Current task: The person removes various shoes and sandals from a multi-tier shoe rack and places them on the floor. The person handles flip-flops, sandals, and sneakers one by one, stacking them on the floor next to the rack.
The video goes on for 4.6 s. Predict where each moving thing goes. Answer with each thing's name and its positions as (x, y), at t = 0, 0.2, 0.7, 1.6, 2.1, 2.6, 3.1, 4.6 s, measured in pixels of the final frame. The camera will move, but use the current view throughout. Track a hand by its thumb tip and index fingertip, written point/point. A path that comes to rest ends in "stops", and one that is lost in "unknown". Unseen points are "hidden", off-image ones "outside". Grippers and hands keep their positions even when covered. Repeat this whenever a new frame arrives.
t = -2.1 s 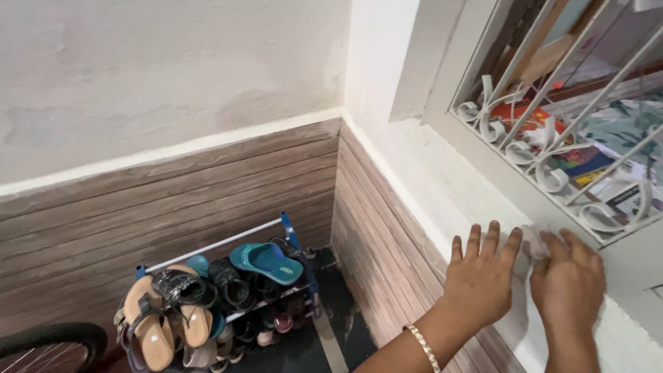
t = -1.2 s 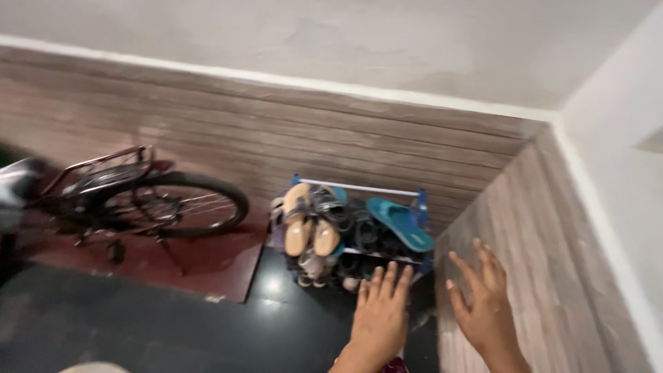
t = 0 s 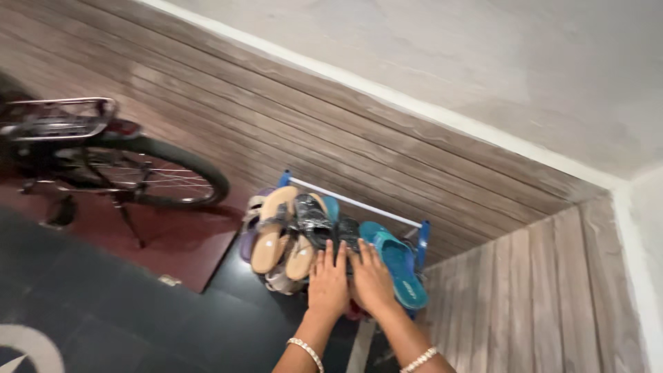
black speckled shoe: (313, 220) (313, 220) (313, 220) (327, 229) (234, 266) (174, 343) (211, 335) (201, 334)
left hand: (344, 281)/(340, 240) (345, 275)/(339, 239) (330, 280)/(327, 251) (329, 275)/(314, 247) (248, 311)/(223, 291) (190, 372)/(168, 362) (219, 366)/(198, 358) (222, 311)/(208, 297)
right hand: (354, 276)/(350, 244) (353, 277)/(350, 248) (340, 282)/(332, 262) (332, 260)/(336, 252) (250, 309)/(250, 295) (188, 366)/(190, 356) (225, 350)/(224, 343) (223, 309)/(213, 294)

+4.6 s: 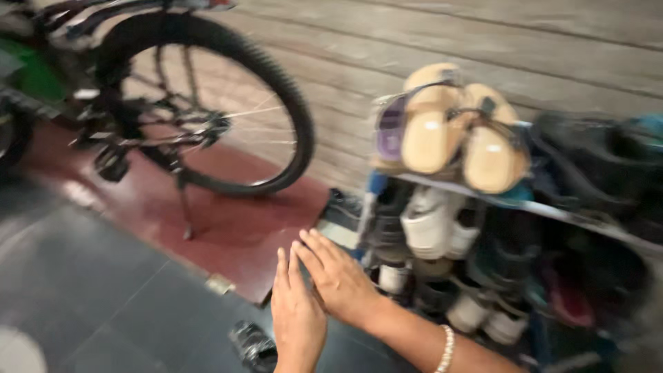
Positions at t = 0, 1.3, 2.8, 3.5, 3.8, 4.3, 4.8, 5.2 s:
blue slide sandal: (644, 130) outside (228, 286) outside outside outside outside outside
left hand: (310, 283)/(291, 250) (623, 215)/(638, 166) (258, 359)/(257, 327) outside outside outside outside/(232, 358) (382, 316)/(363, 266)
right hand: (313, 277)/(300, 242) outside outside/(264, 336) outside outside outside (257, 372)/(245, 354) (375, 277)/(373, 250)

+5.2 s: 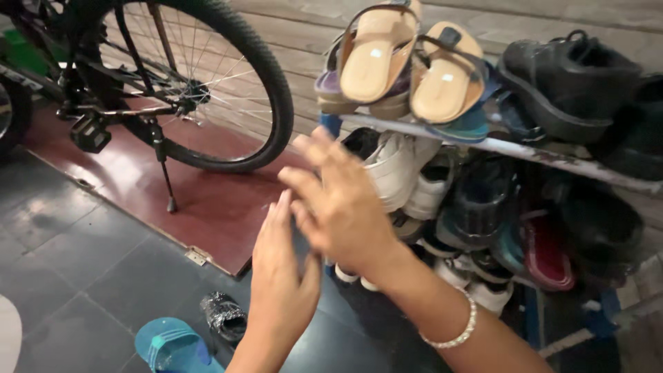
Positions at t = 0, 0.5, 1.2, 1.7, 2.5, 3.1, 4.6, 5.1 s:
tan thong sandal: (446, 75) (446, 75) (458, 52) (373, 80) (119, 282) (190, 334) (197, 334) (197, 334)
tan thong sandal: (379, 52) (379, 52) (379, 52) hidden hidden hidden (400, 47) (406, 59)
left hand: (313, 251)/(287, 195) (406, 135)/(390, 96) (426, 153)/(420, 93) (352, 157)/(333, 111) (146, 343)/(139, 320) (207, 369)/(197, 358) (365, 165)/(343, 121) (397, 109)/(391, 93)
right hand: (298, 204)/(290, 172) (403, 131)/(424, 82) (432, 109)/(447, 66) (363, 151)/(376, 116) (155, 351)/(168, 280) (218, 349)/(220, 317) (373, 120)/(381, 69) (409, 104)/(410, 79)

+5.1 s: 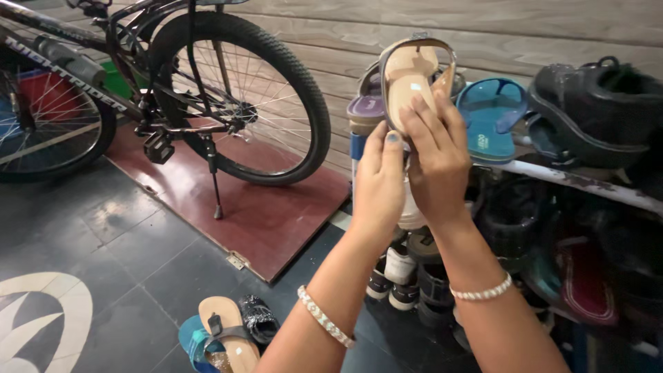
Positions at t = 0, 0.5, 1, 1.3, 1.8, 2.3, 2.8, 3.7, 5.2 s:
tan thong sandal: (412, 88) (304, 115) (236, 257) (248, 306) (257, 323) (238, 314) stops
black lace-up shoe: (596, 112) (596, 112) (596, 112) (596, 112) (596, 112) (596, 112) (596, 112) (559, 102) (172, 362)
left hand: (394, 136)/(395, 120) (309, 191)/(300, 163) (250, 310)/(240, 294) (253, 351)/(244, 335) (260, 370)/(245, 354) (253, 361)/(233, 336) (321, 238)/(299, 186) (538, 166)/(544, 103) outside
right hand: (406, 131)/(405, 108) (335, 194)/(335, 151) (261, 293)/(257, 278) (272, 333)/(269, 323) (279, 355)/(281, 344) (258, 336)/(257, 313) (295, 201)/(284, 178) (552, 135)/(576, 114) outside

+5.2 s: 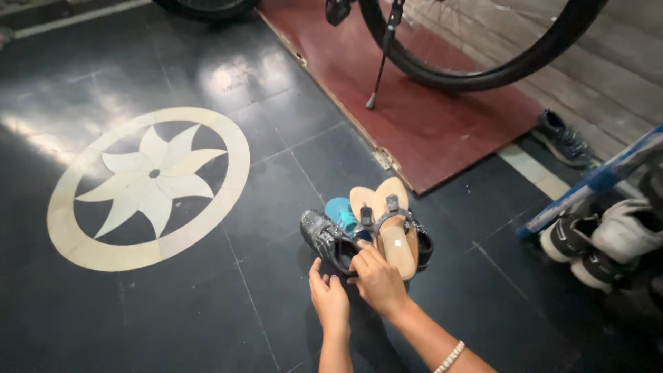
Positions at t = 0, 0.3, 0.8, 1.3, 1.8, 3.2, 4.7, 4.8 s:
black lace-up shoe: (330, 242) (327, 255) (337, 254) stops
left hand: (333, 277)/(318, 260) (338, 290)/(324, 271) (345, 287)/(329, 267) (537, 285)/(527, 230) unknown
right hand: (353, 281)/(356, 269) (352, 286)/(352, 279) (348, 286)/(344, 269) (610, 278)/(605, 235) unknown

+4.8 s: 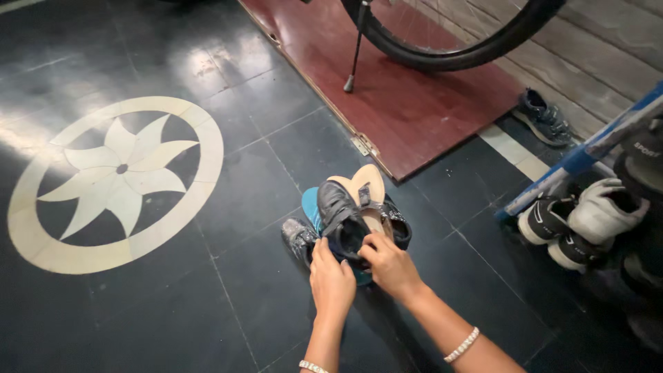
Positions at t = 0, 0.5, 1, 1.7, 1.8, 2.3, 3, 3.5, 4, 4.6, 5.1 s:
black strap shoe: (342, 220) (324, 224) (323, 208) stops
black strap shoe: hidden hidden hidden hidden hidden hidden hidden hidden (397, 155) (351, 195) (350, 200)
left hand: (344, 262)/(322, 238) (340, 272)/(314, 248) (384, 237)/(364, 198) unknown
right hand: (368, 262)/(363, 253) (342, 272)/(336, 258) (401, 235)/(390, 198) unknown

